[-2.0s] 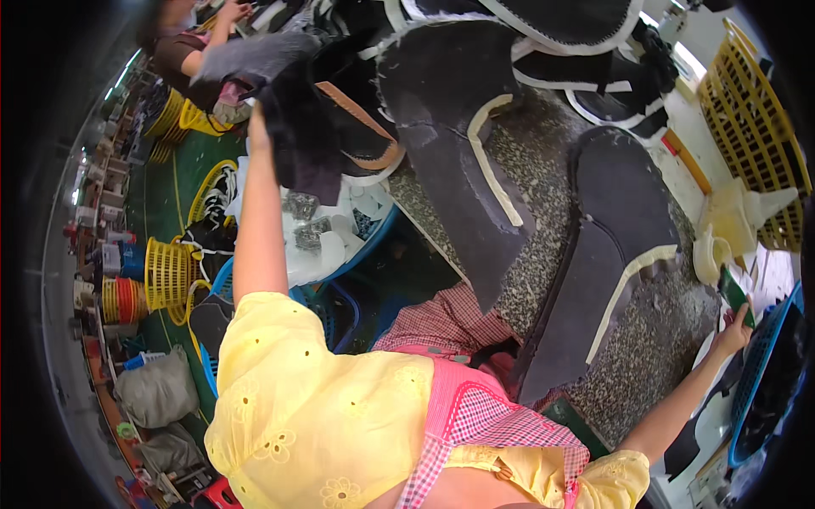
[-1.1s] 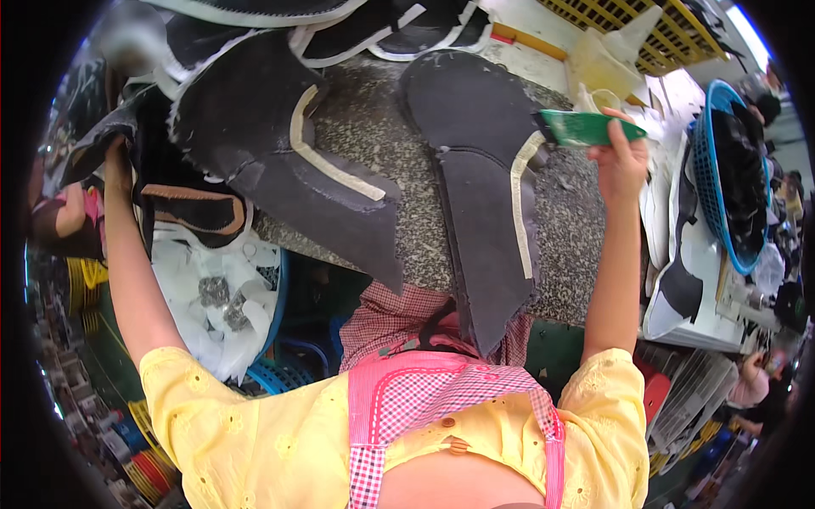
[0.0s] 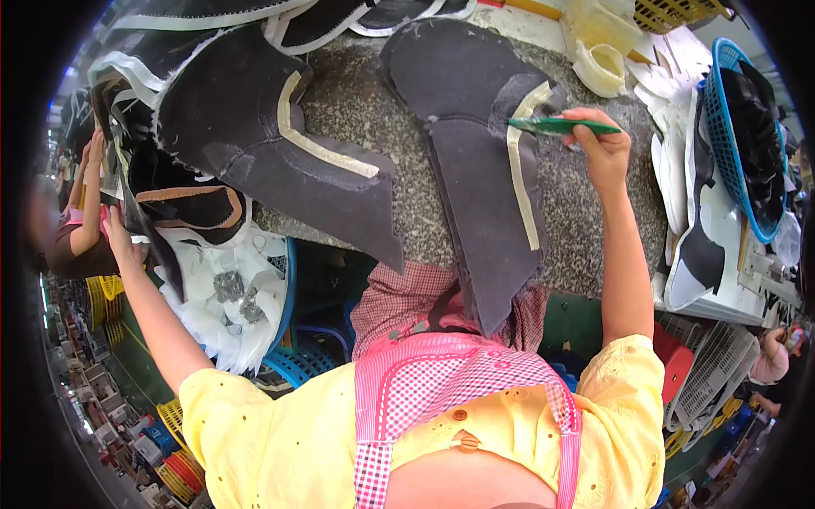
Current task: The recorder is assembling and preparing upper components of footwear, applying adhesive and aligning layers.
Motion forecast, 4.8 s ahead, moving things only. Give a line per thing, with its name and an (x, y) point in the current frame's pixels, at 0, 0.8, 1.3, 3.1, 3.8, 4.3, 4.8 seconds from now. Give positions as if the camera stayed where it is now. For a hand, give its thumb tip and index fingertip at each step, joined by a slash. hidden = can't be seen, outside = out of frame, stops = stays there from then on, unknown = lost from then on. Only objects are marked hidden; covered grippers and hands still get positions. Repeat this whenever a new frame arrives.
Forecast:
green glue brush: (560, 126) (577, 133) (496, 50) (556, 257) (643, 73) (636, 84) (660, 116)
black lined boot upper: (134, 210) (168, 225) stops
dark grey lining piece with beige tape: (474, 153) (483, 171) (487, 158) outside (385, 67) stops
left hand: (110, 210)/(109, 211) (470, 180)/(444, 132) (477, 199)/(464, 174) unknown
right hand: (572, 127)/(566, 117) (589, 125)/(587, 108) (505, 33)/(500, 30) (560, 229)/(532, 198) (649, 73)/(651, 66) (641, 88)/(639, 79) (678, 121)/(675, 109)

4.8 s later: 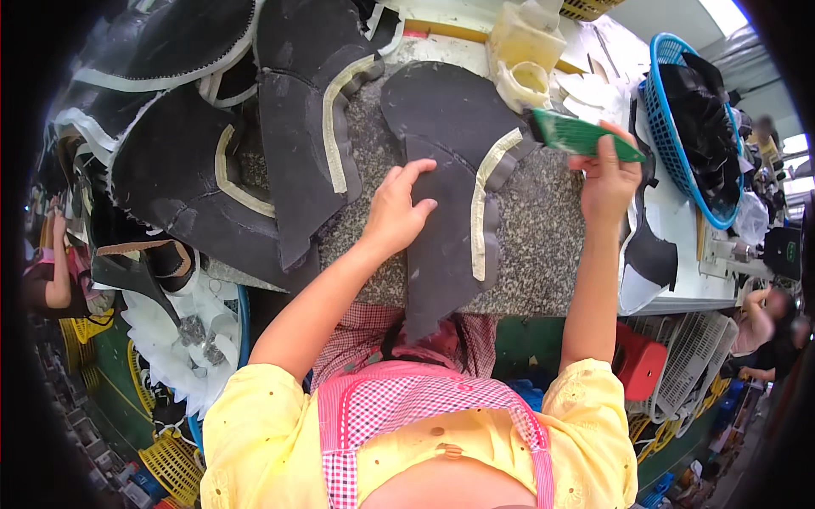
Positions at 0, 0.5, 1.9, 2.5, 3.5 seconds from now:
green glue brush: (579, 136) (493, 206) (425, 77) (547, 83) (546, 84)
dark grey lining piece with beige tape: (452, 172) (452, 172) (412, 184) (305, 106) (129, 13)
left hand: (430, 204)/(428, 166) (418, 211)/(420, 173) (418, 218)/(417, 201) (341, 151)/(380, 90) outside
right hand: (602, 137)/(598, 124) (507, 194)/(501, 183) (425, 64)/(424, 60) (556, 74)/(559, 70) (653, 208)/(677, 182)

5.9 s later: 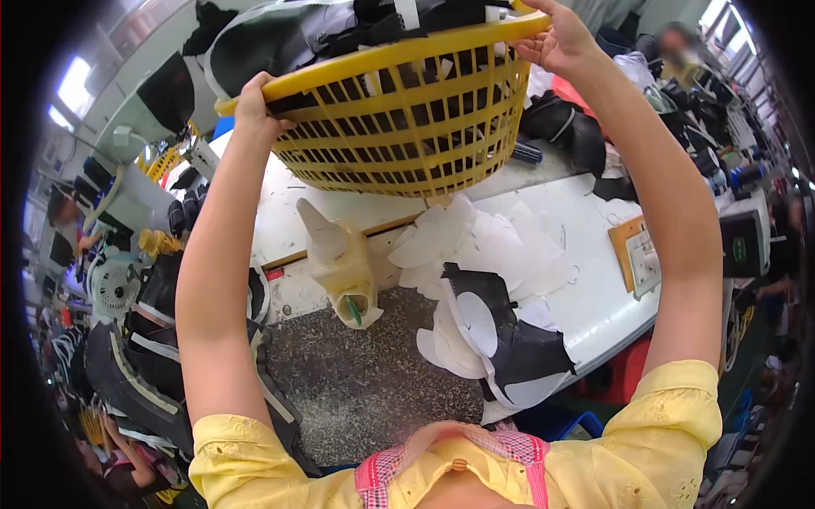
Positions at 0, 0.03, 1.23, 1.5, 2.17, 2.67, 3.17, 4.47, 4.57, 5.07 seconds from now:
yellow basket of black uppers: (388, 95) (396, 100) (383, 100) (373, 131) (379, 139) (423, 106) (575, 160) (608, 291) (626, 291) (554, 393)
dark cylindrical bottle: (526, 154) (526, 154) (526, 154) (522, 150) (642, 142) (643, 145) hidden hidden hidden hidden
left hand: (273, 74)/(281, 77) (281, 74)/(290, 77) (275, 115)/(272, 116) (242, 129)/(242, 129) (249, 115)/(250, 120) (267, 113)/(266, 116) (328, 36)/(333, 28) (477, 375)/(472, 343) (455, 410)/(465, 398) (520, 385)/(503, 364)
right hand: outside/(505, 11) outside/(517, 17) (524, 172)/(519, 177) (529, 164)/(540, 147) (628, 146)/(658, 134) (527, 109)/(526, 114) (731, 128)/(720, 121) (660, 402)/(660, 387) (608, 414)/(604, 410) (545, 380)/(554, 377)

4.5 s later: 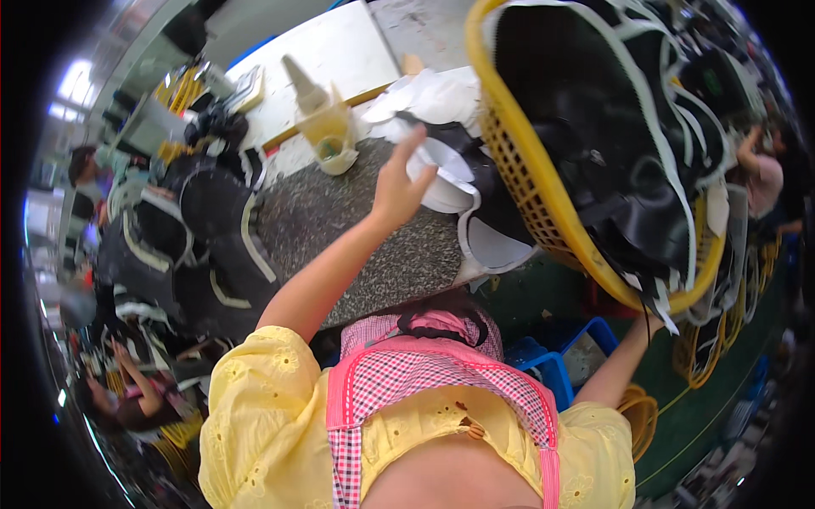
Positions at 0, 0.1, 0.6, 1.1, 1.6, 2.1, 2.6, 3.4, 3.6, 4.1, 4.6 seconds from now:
black leather boot upper with white trim: (481, 204) (481, 204) (483, 189) (439, 249) (336, 294) (281, 267) (323, 298) (338, 299) (350, 303) hidden hidden
yellow basket of black uppers: (596, 159) (618, 164) (507, 169) (537, 191) (458, 324) (458, 324) (458, 324) (613, 170) (626, 164) (612, 161) (631, 206)
left hand: (430, 169)/(420, 132) (417, 224)/(425, 205) (495, 217)/(479, 205) (408, 279)/(407, 263) (330, 311)/(317, 277) (320, 296)/(309, 271) (312, 291)/(294, 267) (305, 270)/(309, 256) (368, 156)/(367, 145) outside outside
right hand: (672, 290)/(672, 275) (616, 307)/(612, 303) (502, 174)/(505, 158) (550, 168)/(545, 153) (315, 321)/(329, 258) (266, 450)/(263, 446) (285, 467)/(287, 472) (704, 270)/(705, 260) (684, 278)/(700, 266) (692, 253)/(694, 250) (687, 288)/(687, 290)

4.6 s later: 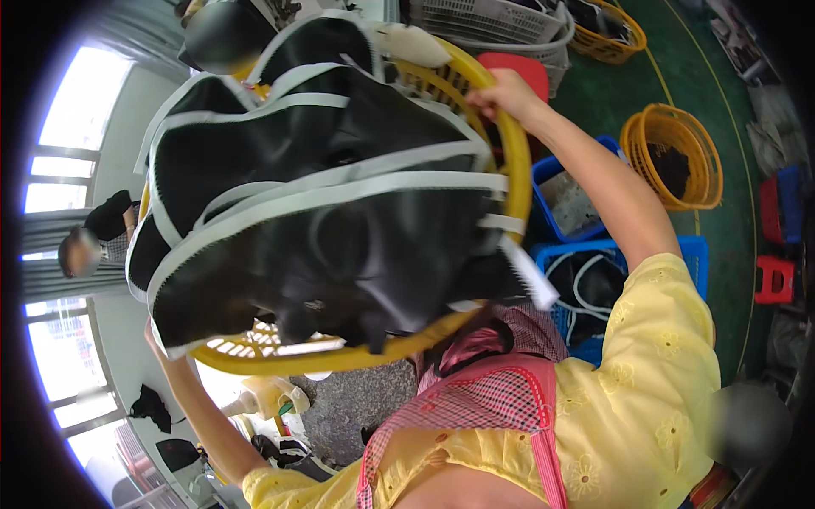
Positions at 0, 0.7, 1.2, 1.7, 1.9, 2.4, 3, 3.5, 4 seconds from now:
black leather boot upper with white trim: hidden hidden hidden hidden hidden hidden (375, 478) (355, 490) outside
yellow basket of black uppers: (331, 210) (597, 109) (587, 154) (590, 165) (584, 162) (498, 287) stops
left hand: (164, 309)/(162, 292) (399, 82)/(398, 74) (501, 138)/(489, 125) (515, 189)/(495, 169) (518, 182)/(493, 166) (371, 249)/(360, 224) (387, 411)/(371, 416) (358, 470)/(344, 475) (363, 477)/(354, 472)
right hand: (466, 99)/(472, 97) (699, 154)/(696, 145) (686, 205)/(687, 197) (687, 205)/(701, 202) (681, 199)/(696, 199) (524, 239)/(523, 223) (413, 337)/(398, 334) (412, 440)/(377, 431) (370, 482)/(345, 467)

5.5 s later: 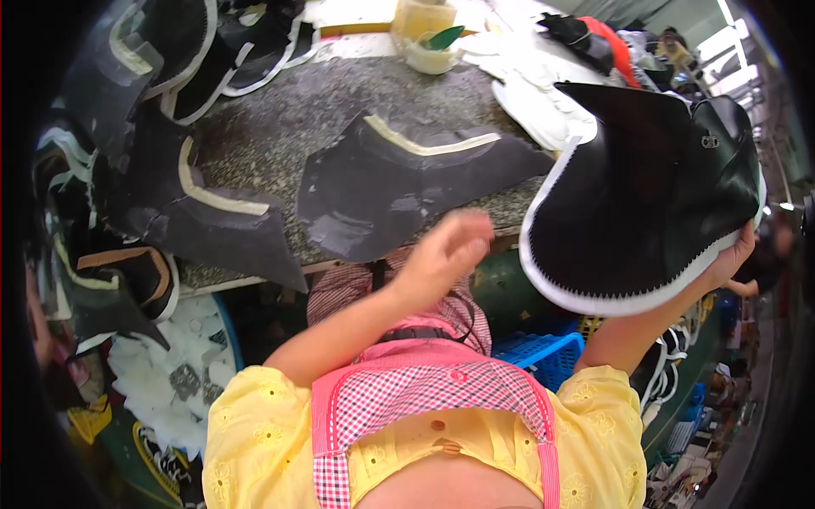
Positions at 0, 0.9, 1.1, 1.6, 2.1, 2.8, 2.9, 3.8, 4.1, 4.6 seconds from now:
dark grey lining piece with beige tape: (401, 178) (401, 178) (401, 178) (401, 178) (401, 178) (401, 178) (401, 178) (460, 110) (451, 105) (458, 106)
black leather boot upper with white trim: (643, 191) (421, 217) (416, 204) (398, 184) (398, 186) (396, 188) (399, 186) (388, 177) stops
left hand: (481, 236)/(482, 219) (342, 220)/(343, 202) (339, 222)/(336, 202) (325, 213)/(325, 205) (327, 216)/(325, 209) (386, 140)/(376, 114) (383, 143)/(376, 125) (366, 157)/(359, 131) (355, 156)/(349, 134) (350, 157)/(343, 133)
right hand: (747, 222)/(739, 198) (481, 180)/(479, 138) (496, 169)/(495, 161) (425, 151)/(439, 150) (424, 154)/(438, 151) (416, 157)/(430, 149) (420, 159)/(433, 151) (411, 149)/(419, 142) (413, 161)/(418, 151) (413, 153)/(420, 145)

